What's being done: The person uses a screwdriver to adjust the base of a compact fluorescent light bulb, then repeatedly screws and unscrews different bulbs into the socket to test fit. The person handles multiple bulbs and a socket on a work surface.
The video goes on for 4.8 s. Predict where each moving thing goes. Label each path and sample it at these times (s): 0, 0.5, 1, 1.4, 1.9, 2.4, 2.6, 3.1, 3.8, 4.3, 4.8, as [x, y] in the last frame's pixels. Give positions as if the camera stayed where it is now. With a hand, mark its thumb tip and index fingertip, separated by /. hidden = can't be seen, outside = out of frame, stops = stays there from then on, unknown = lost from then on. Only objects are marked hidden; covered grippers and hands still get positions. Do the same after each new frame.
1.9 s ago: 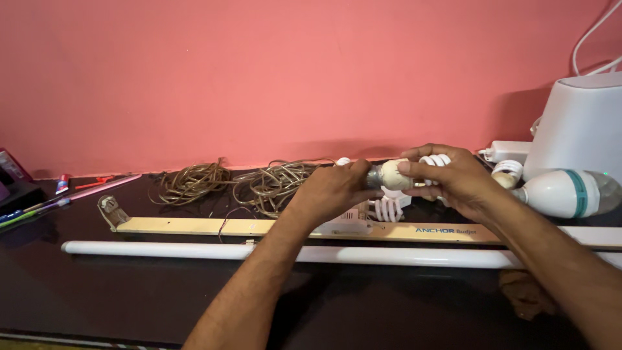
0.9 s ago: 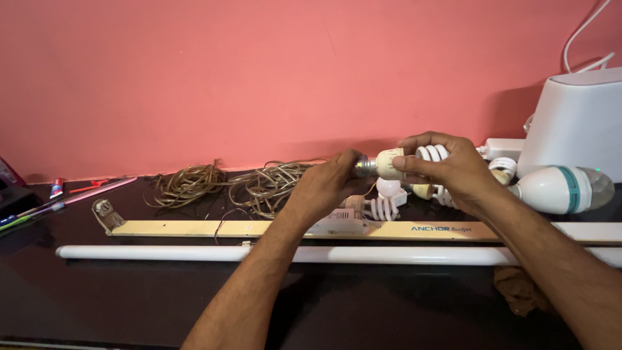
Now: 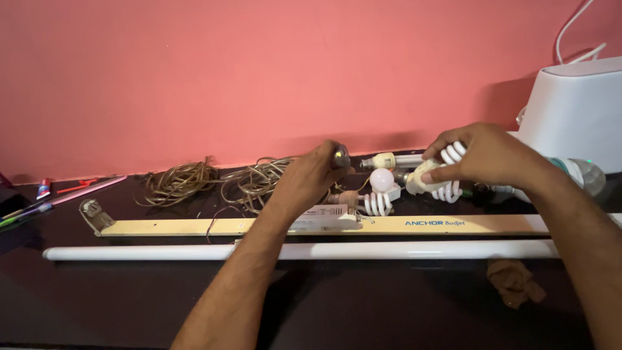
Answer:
white spiral CFL bulb with cream base: [435, 170] [431, 186] [428, 187] [431, 190] [425, 196] [425, 194] [424, 195] [419, 202] stops
gray bulb socket with orange cap and wire: [338, 157] [339, 157] [340, 157] [334, 149] [319, 139] [331, 143] [334, 143] [352, 158] [380, 163] [400, 151] [392, 162]
left hand: [352, 169]/[334, 153] [352, 169]/[333, 155] [350, 170]/[335, 155] [349, 163]/[341, 149] [326, 137]/[340, 140] [341, 148]/[345, 144] [345, 150]/[351, 144] [362, 172]/[358, 147] [373, 191]/[358, 132] [352, 161]/[358, 152] [362, 168]/[367, 170]
right hand: [422, 182]/[430, 159] [418, 201]/[425, 177] [416, 203]/[421, 178] [420, 209]/[424, 177] [419, 214]/[420, 182] [417, 213]/[419, 180] [416, 214]/[419, 182] [416, 199]/[413, 163] [384, 167]/[388, 150] [408, 155]/[400, 134] [401, 173]/[390, 150]

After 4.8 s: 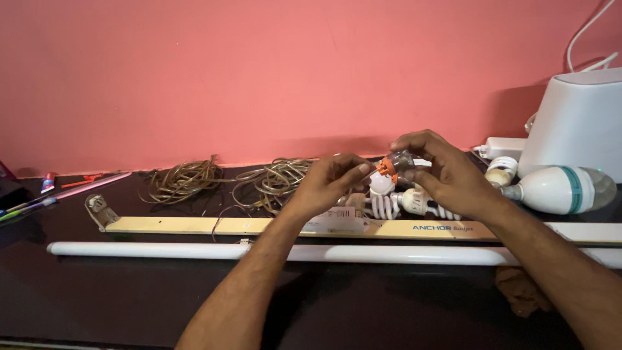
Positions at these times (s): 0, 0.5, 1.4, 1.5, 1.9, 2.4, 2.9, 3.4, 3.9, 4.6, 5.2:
gray bulb socket with orange cap and wire: [396, 163] [410, 165] hidden hidden hidden hidden hidden [398, 175] [404, 172] [393, 159] [380, 166]
left hand: [365, 169]/[370, 171] [365, 168]/[373, 163] [365, 176]/[372, 160] [363, 173]/[371, 158] [357, 171]/[362, 147] [363, 176]/[368, 139] [364, 174]/[367, 148] [364, 179]/[374, 154] [364, 171]/[370, 162] [363, 166]/[370, 158] [378, 183]/[377, 153]
right hand: [405, 174]/[394, 152] [391, 174]/[396, 168] [375, 175]/[383, 164] [380, 171]/[388, 160] [382, 168]/[386, 153] [377, 176]/[378, 166] [382, 172]/[394, 164] [378, 173]/[382, 165] [388, 158]/[388, 159] [397, 155]/[387, 153] [391, 154]/[371, 171]

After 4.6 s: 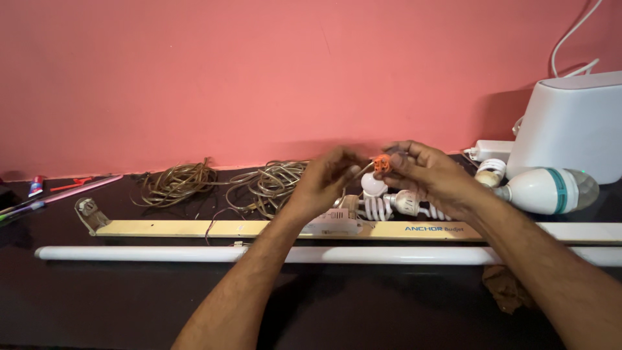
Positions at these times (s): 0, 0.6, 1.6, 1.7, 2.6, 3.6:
gray bulb socket with orange cap and wire: [388, 161] [375, 168] [371, 172] [370, 174] [367, 156] [358, 161]
left hand: [358, 168]/[365, 160] [373, 185]/[372, 155] [376, 184]/[361, 165] [378, 185]/[363, 163] [374, 170]/[365, 146] [368, 169]/[372, 164]
right hand: [392, 157]/[382, 156] [386, 156]/[366, 173] [389, 179]/[378, 171] [387, 179]/[375, 169] [382, 171]/[385, 164] [477, 192]/[457, 174]

